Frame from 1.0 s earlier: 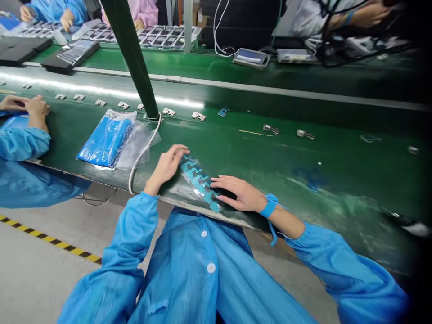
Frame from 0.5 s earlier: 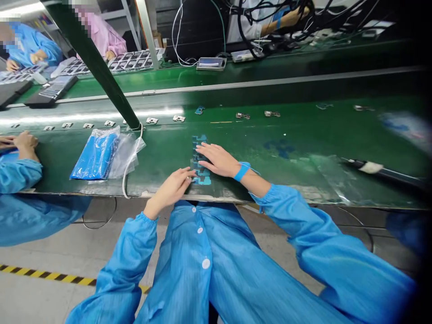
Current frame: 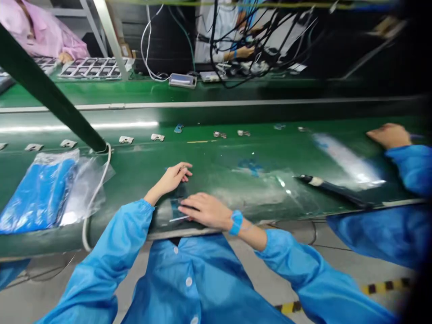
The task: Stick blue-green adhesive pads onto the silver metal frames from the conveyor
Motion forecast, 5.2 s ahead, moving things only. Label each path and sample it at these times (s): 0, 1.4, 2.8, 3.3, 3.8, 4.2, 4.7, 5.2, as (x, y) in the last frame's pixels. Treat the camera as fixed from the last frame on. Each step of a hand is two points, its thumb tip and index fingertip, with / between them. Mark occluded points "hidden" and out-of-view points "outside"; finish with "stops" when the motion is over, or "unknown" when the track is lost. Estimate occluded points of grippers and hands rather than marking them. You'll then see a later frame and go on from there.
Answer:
clear backing strip with blue-green pads: (179, 202) (186, 194) stops
silver metal frame: hidden (177, 157) (184, 158) (187, 161) (189, 164) stops
left hand: (191, 167)/(193, 168) (189, 158)/(184, 152) (188, 156)/(186, 150) (179, 147)/(190, 152) (181, 149)/(192, 156) stops
right hand: (187, 215)/(180, 207) (194, 160)/(196, 163) (193, 158)/(197, 161) (191, 160)/(196, 163) (189, 167)/(194, 170) stops

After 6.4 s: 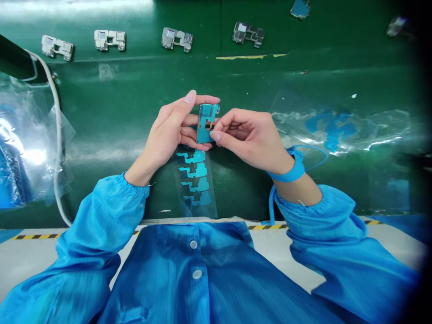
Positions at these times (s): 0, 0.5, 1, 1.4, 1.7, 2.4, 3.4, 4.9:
silver metal frame: (207, 123) (211, 122) (212, 122) (215, 121) (217, 115) (218, 109) outside outside
silver metal frame: (177, 39) (177, 39) (177, 39) (177, 39) (177, 39) (177, 39) (226, 14) (206, 121)
blue-green adhesive pad: (207, 124) (212, 123) (211, 123) (214, 121) (218, 116) (218, 110) outside outside
left hand: (200, 79)/(217, 102) (197, 83)/(216, 103) (205, 89)/(216, 105) (221, 118)/(216, 105) (218, 117)/(215, 97) (217, 107)/(207, 97) (161, 82)/(163, 73) (214, 125)/(214, 119)
right hand: (205, 140)/(218, 139) (206, 139)/(219, 138) (207, 139)/(220, 139) (208, 139)/(220, 139) (210, 132)/(221, 134) (208, 131)/(217, 141) (215, 29)/(225, 13) (228, 240)/(212, 237)

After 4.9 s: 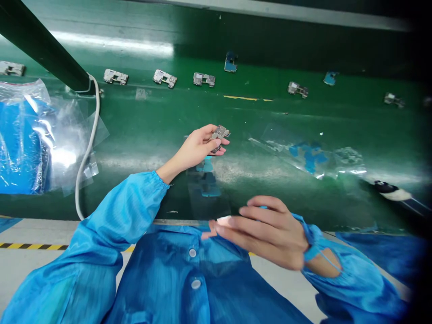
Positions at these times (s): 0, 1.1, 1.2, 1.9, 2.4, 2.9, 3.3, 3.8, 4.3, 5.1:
blue-green adhesive pad: hidden (231, 130) (240, 125) (226, 138) (222, 140) stops
left hand: (224, 141)/(224, 137) (234, 137)/(225, 122) (224, 125)/(221, 117) (223, 122)/(225, 123) (222, 122)/(228, 127) stops
right hand: (237, 228)/(222, 229) (234, 139)/(238, 143) (239, 135)/(243, 140) (227, 145)/(230, 149) (222, 150)/(228, 153) (221, 150)/(228, 153) stops

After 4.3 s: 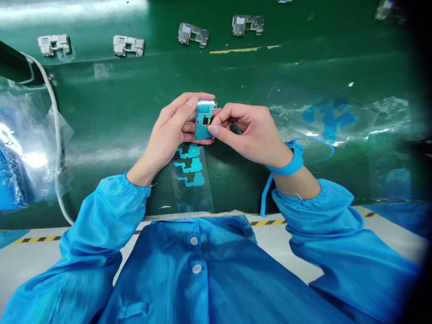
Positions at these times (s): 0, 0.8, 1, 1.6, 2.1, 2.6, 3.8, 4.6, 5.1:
left hand: (201, 96)/(215, 99) (198, 94)/(215, 99) (200, 95)/(214, 99) (200, 94)/(216, 99) (201, 94)/(215, 100) (202, 96)/(216, 98) (203, 96)/(215, 101) (211, 123)/(215, 98) (213, 119)/(215, 100)

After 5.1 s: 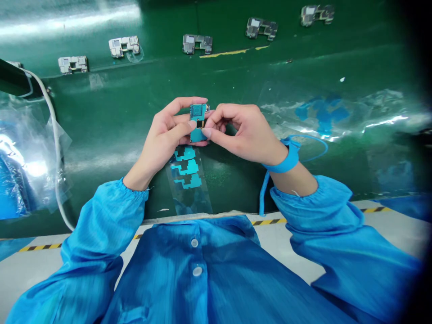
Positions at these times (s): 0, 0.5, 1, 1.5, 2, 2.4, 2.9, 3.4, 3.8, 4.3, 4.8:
clear backing strip with blue-green pads: (189, 175) (189, 175) (189, 175) (189, 175) (189, 175) (189, 175) (189, 175) (189, 175) (189, 175) (189, 175) (199, 174)
silver metal frame: (198, 122) (199, 123) (201, 100) (201, 106) (175, 109) (150, 58) hidden hidden hidden hidden hidden
silver metal frame: (124, 46) (124, 46) (124, 46) (124, 46) (124, 46) (124, 46) (104, 8) (152, 135) (180, 144) (181, 138) (178, 132)
blue-green adhesive pad: (198, 123) (198, 123) hidden (200, 105) (174, 110) (145, 58) hidden hidden hidden hidden hidden
left hand: (204, 122)/(205, 103) (204, 119)/(206, 103) (203, 112)/(194, 85) (206, 116)/(198, 92) (195, 106)/(192, 96) (142, 82)/(139, 74) (160, 94)/(134, 54) (119, 68)/(148, 71) (130, 76)/(147, 79) (162, 95)/(173, 98) (191, 142)/(206, 113)
right hand: (198, 137)/(211, 137) (198, 137)/(211, 137) (212, 109)/(216, 118) (199, 130)/(209, 136) (189, 126)/(201, 132) (169, 38)/(173, 27) (129, 30)/(140, 29) (157, 137)/(166, 122) (186, 147)/(193, 138) (185, 148)/(195, 137) (188, 131)/(185, 121)

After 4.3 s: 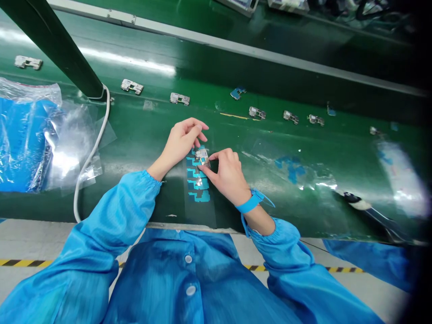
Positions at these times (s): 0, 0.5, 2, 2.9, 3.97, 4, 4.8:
clear backing strip with blue-green pads: (200, 184) (212, 189) (217, 185) stops
silver metal frame: (203, 158) (214, 152) (211, 139) (211, 141) (214, 146) stops
blue-green adhesive pad: hidden hidden (224, 135) (229, 139) (216, 145) stops
left hand: (201, 127)/(208, 131) (215, 162)/(227, 146) (226, 151)/(221, 124) (212, 128)/(218, 123) (210, 127)/(224, 133) stops
right hand: (200, 167)/(210, 161) (216, 154)/(215, 147) (225, 142)/(228, 147) (230, 147)/(232, 152) (221, 154)/(221, 158) stops

